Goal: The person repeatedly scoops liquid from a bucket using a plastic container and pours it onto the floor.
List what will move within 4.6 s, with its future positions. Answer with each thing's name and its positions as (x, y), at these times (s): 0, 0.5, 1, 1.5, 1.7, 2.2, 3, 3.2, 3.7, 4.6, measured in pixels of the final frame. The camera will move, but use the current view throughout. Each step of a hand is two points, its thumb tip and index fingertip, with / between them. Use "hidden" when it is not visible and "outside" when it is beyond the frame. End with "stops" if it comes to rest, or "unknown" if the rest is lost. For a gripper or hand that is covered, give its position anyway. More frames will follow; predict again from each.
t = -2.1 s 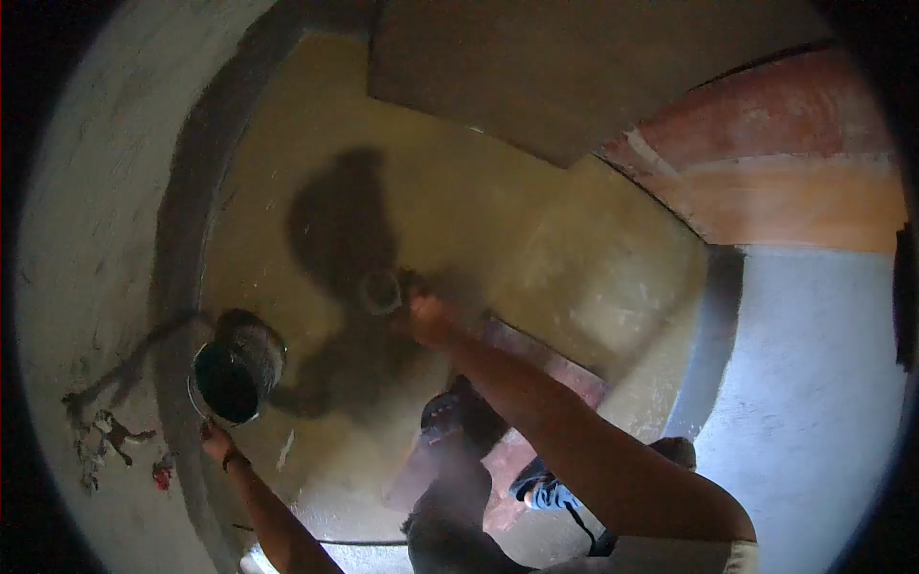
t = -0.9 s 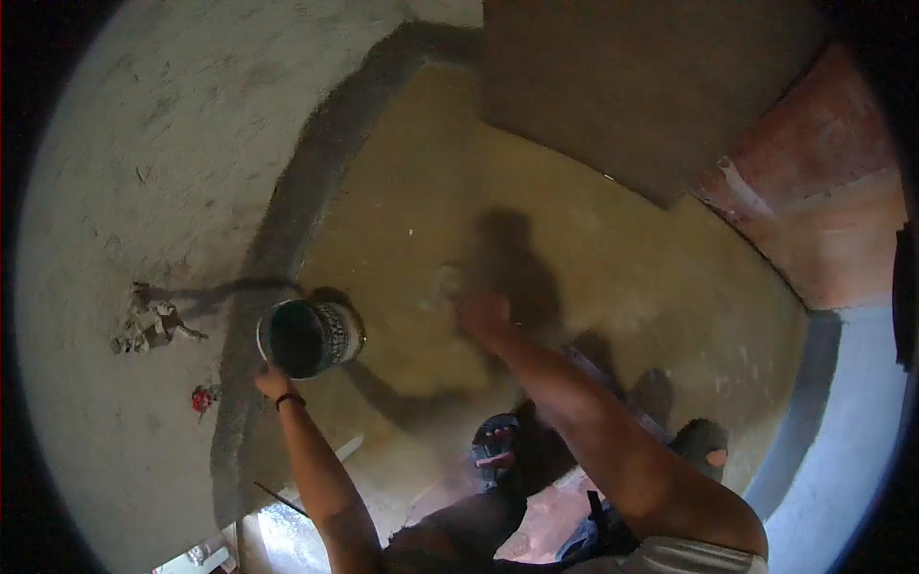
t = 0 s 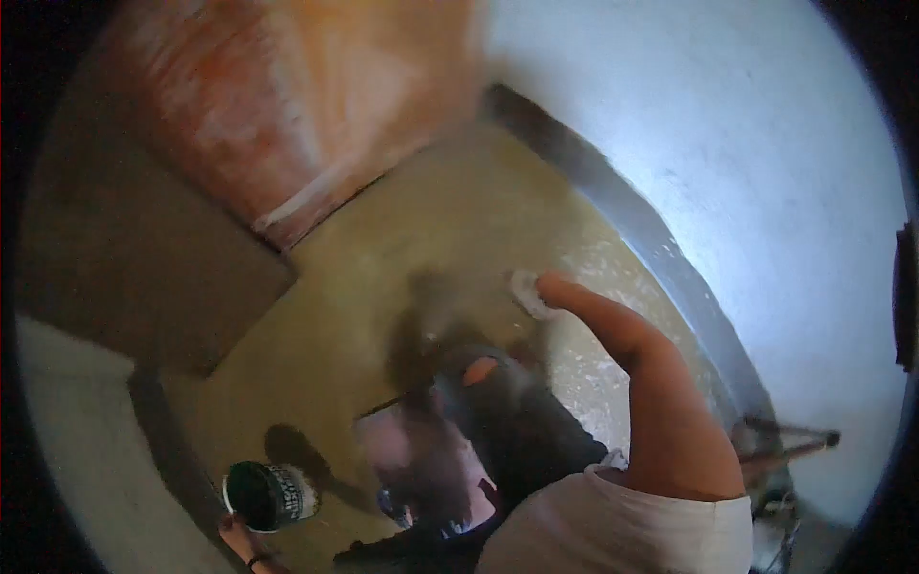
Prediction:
dark green bucket: (270, 495) (292, 401) (362, 334) (361, 326) stops
translucent plastic scoop container: (531, 294) (648, 439) (635, 453) (617, 485) (608, 471) (667, 426) (576, 311) (551, 290) (426, 317) (532, 321)
left hand: (227, 511)/(231, 517) (239, 421)/(237, 426) (308, 330)/(300, 333) (310, 311)/(305, 312) (271, 320)/(265, 309) (289, 454)/(280, 426) (279, 502)/(268, 469) (322, 534)/(313, 496) outside (424, 559)/(419, 526)
right hand: (546, 298)/(545, 293) (649, 439)/(651, 432) (641, 456)/(649, 454) (612, 498)/(617, 495) (603, 483)/(611, 481) (667, 436)/(666, 434) (573, 283)/(572, 280) (545, 257)/(543, 253) (434, 298)/(443, 290) (536, 332)/(539, 333)

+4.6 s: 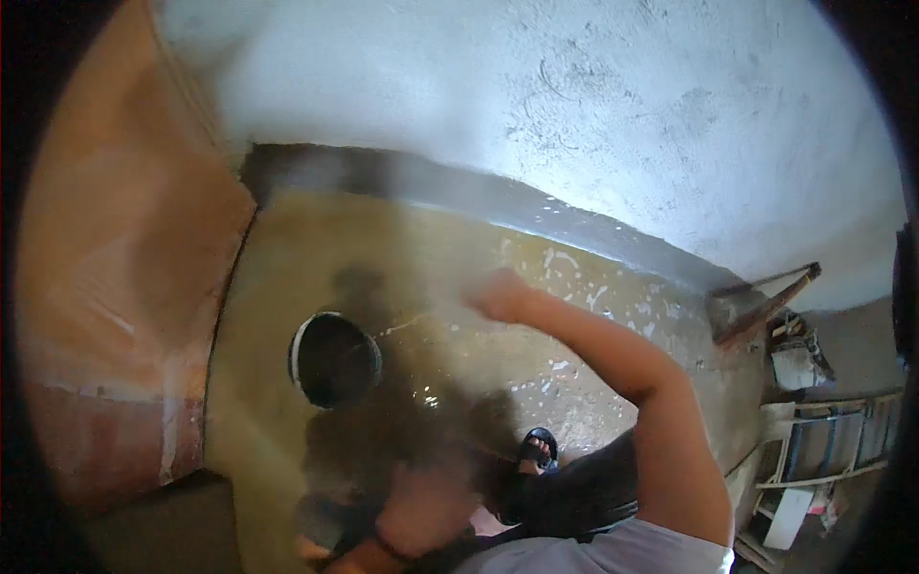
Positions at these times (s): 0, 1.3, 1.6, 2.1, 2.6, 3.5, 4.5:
translucent plastic scoop container: (468, 297) (411, 268) (386, 307) (366, 386) (513, 293) (526, 274) (383, 352)
left hand: (477, 498)/(459, 477) (498, 518)/(478, 478) (518, 518)/(508, 479) (528, 522)/(518, 491) (502, 521)/(489, 476) (480, 478)/(465, 450) (506, 509)/(496, 481)
right hand: (474, 303)/(477, 304) (432, 262)/(426, 262) (395, 287)/(388, 283) (323, 382)/(321, 372) (520, 286)/(526, 288) (501, 272)/(503, 271) (361, 339)/(362, 334)

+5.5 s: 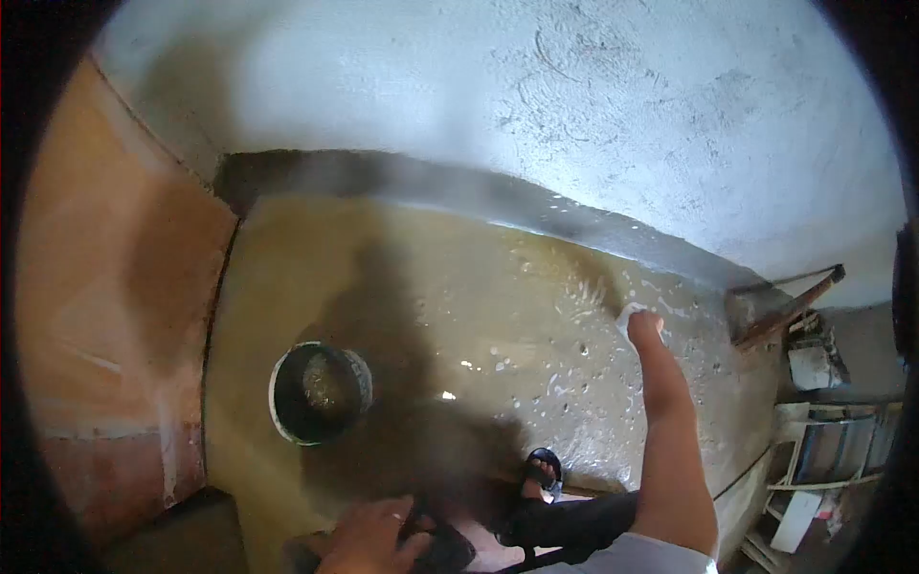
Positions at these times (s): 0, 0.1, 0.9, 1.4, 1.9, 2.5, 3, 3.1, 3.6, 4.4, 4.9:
translucent plastic scoop container: (636, 323) (641, 333) (376, 253) (365, 320) (317, 412) (275, 422) (317, 395) (329, 392) (378, 388) (615, 306) (439, 279)
left hand: (435, 542)/(411, 503) (421, 531)/(406, 498) outside/(418, 549) outside/(442, 539) outside/(466, 550) (248, 436)/(246, 420) (325, 429)/(313, 400) (333, 428)/(318, 401) (369, 415)/(357, 405) (411, 520)/(375, 477) (407, 555)/(370, 521)
right hand: (634, 329)/(634, 326) (629, 331)/(628, 330) (392, 252)/(398, 246) (375, 295)/(381, 287) (319, 413)/(329, 401) (310, 427)/(318, 423) (359, 401)/(348, 395) (372, 403)/(360, 397) (408, 409)/(411, 401) (601, 312)/(601, 312) (438, 261)/(439, 257)

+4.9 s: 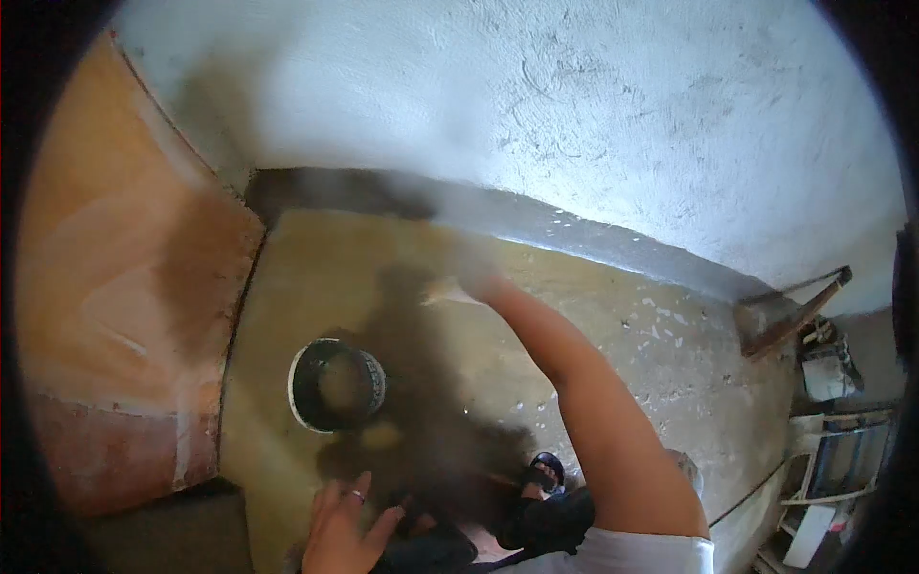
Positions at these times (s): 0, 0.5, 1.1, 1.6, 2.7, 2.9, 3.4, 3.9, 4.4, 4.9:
translucent plastic scoop container: (451, 288) (379, 309) (354, 362) (499, 300) (434, 311) (392, 294) (366, 364) (381, 360) (624, 318) (602, 299)
left hand: (397, 522)/(367, 487) (433, 546)/(405, 492) (446, 570)/(427, 520) (414, 562)/(397, 506) (410, 561)/(393, 519) (423, 573)/(404, 524) (431, 571)/(415, 522) outside/(431, 531) (417, 524)/(405, 481) (402, 497)/(391, 470)
right hand: (449, 272)/(451, 268) (384, 297)/(392, 287) (326, 409)/(328, 400) (508, 301)/(512, 301) (428, 301)/(426, 297) (413, 299)/(413, 294) (338, 344)/(337, 337) (354, 404)/(349, 391) (622, 326)/(622, 325) (584, 303)/(585, 301)

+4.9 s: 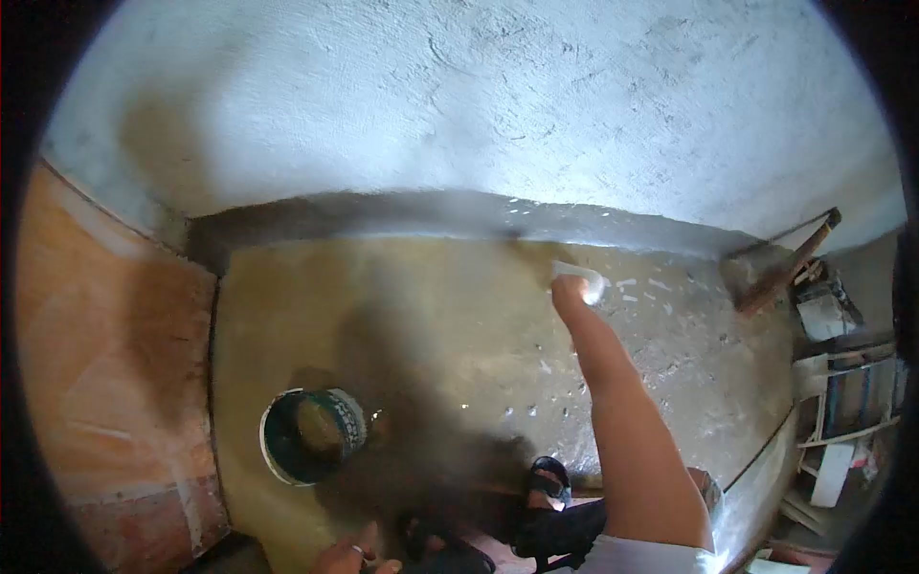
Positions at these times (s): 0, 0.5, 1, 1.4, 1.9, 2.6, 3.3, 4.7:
translucent plastic scoop container: (579, 283) (410, 268) (343, 355) (320, 428) (326, 422) (589, 295) (355, 300) (395, 345)
left hand: (385, 564)/(370, 534) outside outside outside outside (331, 568)/(320, 555) outside outside/(336, 567)
right hand: (560, 290)/(560, 288) (420, 265)/(425, 265) (344, 332)/(349, 326) (308, 466)/(301, 451) (340, 437)/(339, 434) (578, 296)/(578, 298) (356, 290)/(361, 287) (402, 350)/(401, 349)

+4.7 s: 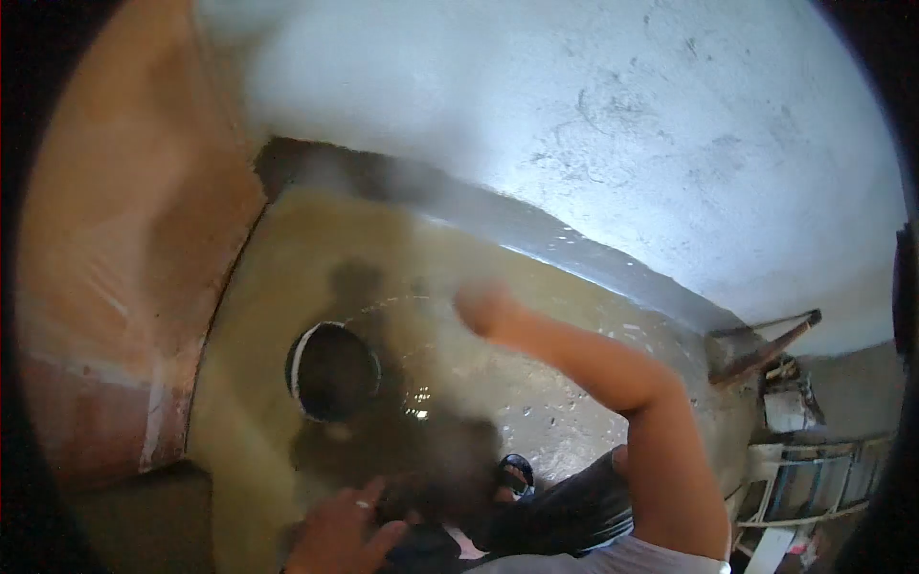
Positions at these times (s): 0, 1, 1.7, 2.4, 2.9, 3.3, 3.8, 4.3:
translucent plastic scoop container: (462, 306) (486, 281) (407, 283) (400, 333) (606, 327) (625, 368) (517, 300) (426, 275)
left hand: (410, 533)/(386, 489) (372, 506)/(356, 496) (412, 541)/(385, 494) (424, 542)/(412, 496) (387, 501)/(369, 481) (410, 465)/(391, 456) (378, 504)/(359, 472) (383, 525)/(371, 494)
right hand: (467, 311)/(466, 310) (467, 251)/(460, 242) (418, 265)/(423, 262) (366, 390)/(364, 378) (616, 334)/(614, 333) (622, 375)/(621, 374) (520, 311)/(521, 314) (456, 285)/(461, 285)

